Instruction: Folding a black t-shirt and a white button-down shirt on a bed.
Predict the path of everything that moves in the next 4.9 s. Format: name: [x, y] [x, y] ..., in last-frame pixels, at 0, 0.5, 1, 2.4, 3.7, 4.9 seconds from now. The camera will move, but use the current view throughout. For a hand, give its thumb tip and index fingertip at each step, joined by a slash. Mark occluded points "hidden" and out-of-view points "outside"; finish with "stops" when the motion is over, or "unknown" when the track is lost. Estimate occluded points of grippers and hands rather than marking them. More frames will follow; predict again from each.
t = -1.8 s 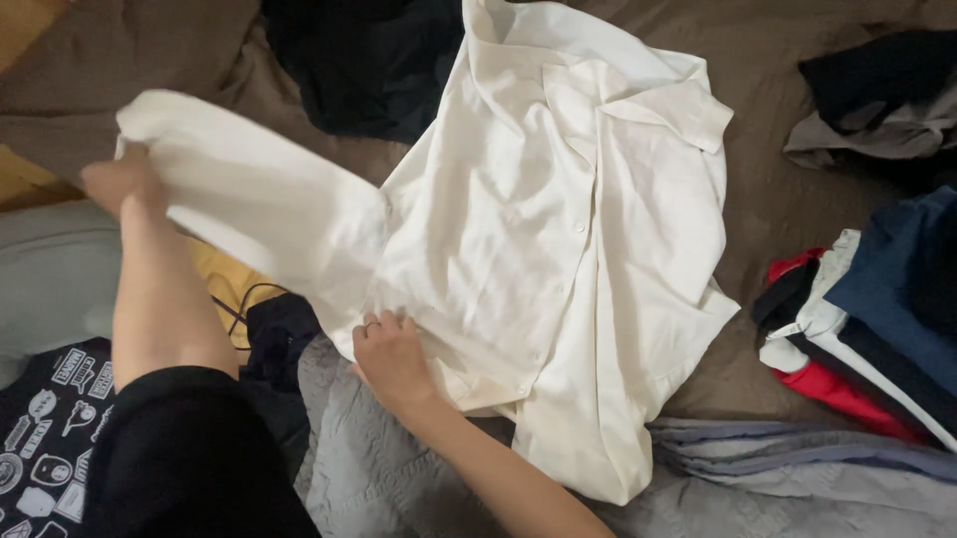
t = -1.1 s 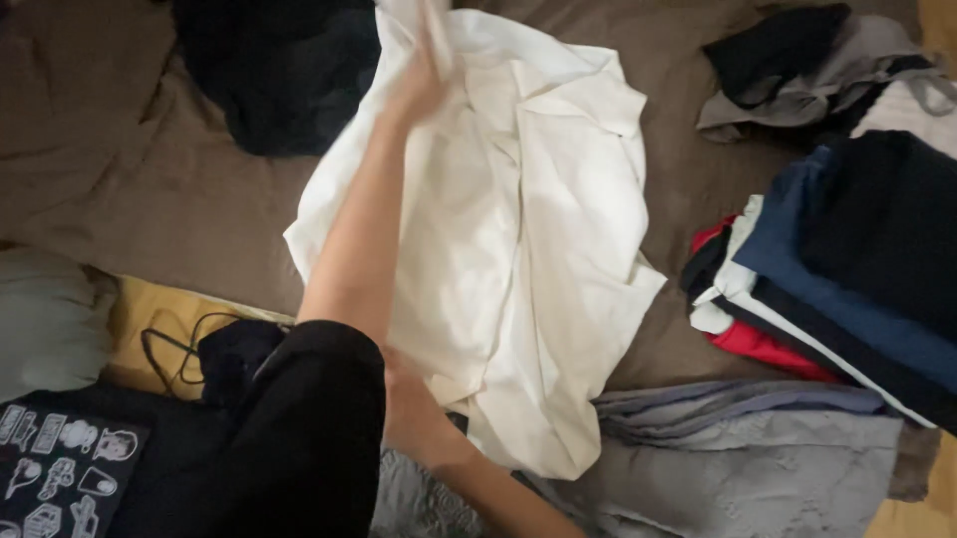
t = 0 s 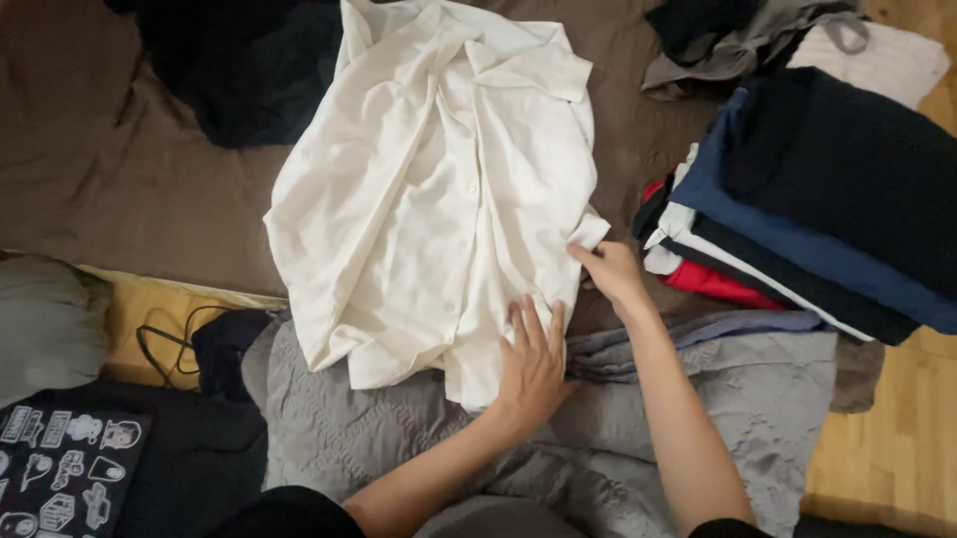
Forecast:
white button-down shirt: [441, 202] [447, 200] [464, 210] [408, 204] [519, 181] [468, 201]
left hand: [564, 373]/[554, 304] [547, 371]/[537, 310] [518, 331]/[526, 299] [398, 315]/[391, 297] [405, 183]/[403, 160] [494, 164]/[490, 125]
right hand: [578, 246]/[578, 258] [590, 170]/[599, 174] [587, 132]/[585, 125] [446, 344]/[434, 315] [579, 81]/[576, 70] [535, 230]/[568, 195]

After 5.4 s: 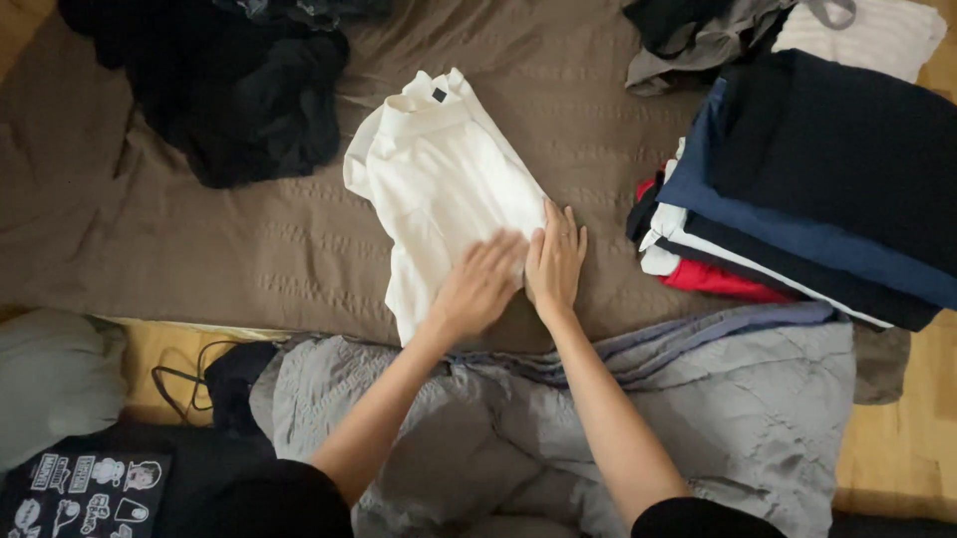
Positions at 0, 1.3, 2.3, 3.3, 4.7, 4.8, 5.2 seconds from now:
white button-down shirt: [446, 202] [486, 230] [476, 215] [493, 220] [572, 181] [572, 171] [593, 151]
left hand: [516, 280]/[520, 244] [419, 337]/[426, 294] [383, 184]/[350, 167] [443, 200]/[417, 180] [343, 226]/[354, 211] [346, 226]/[355, 212] [362, 233]/[362, 215]
right hand: [536, 230]/[549, 200] [566, 291]/[557, 306] [500, 191]/[499, 167] [564, 181]/[566, 165] [543, 195]/[573, 143] [507, 243]/[534, 183] [539, 233]/[544, 170]

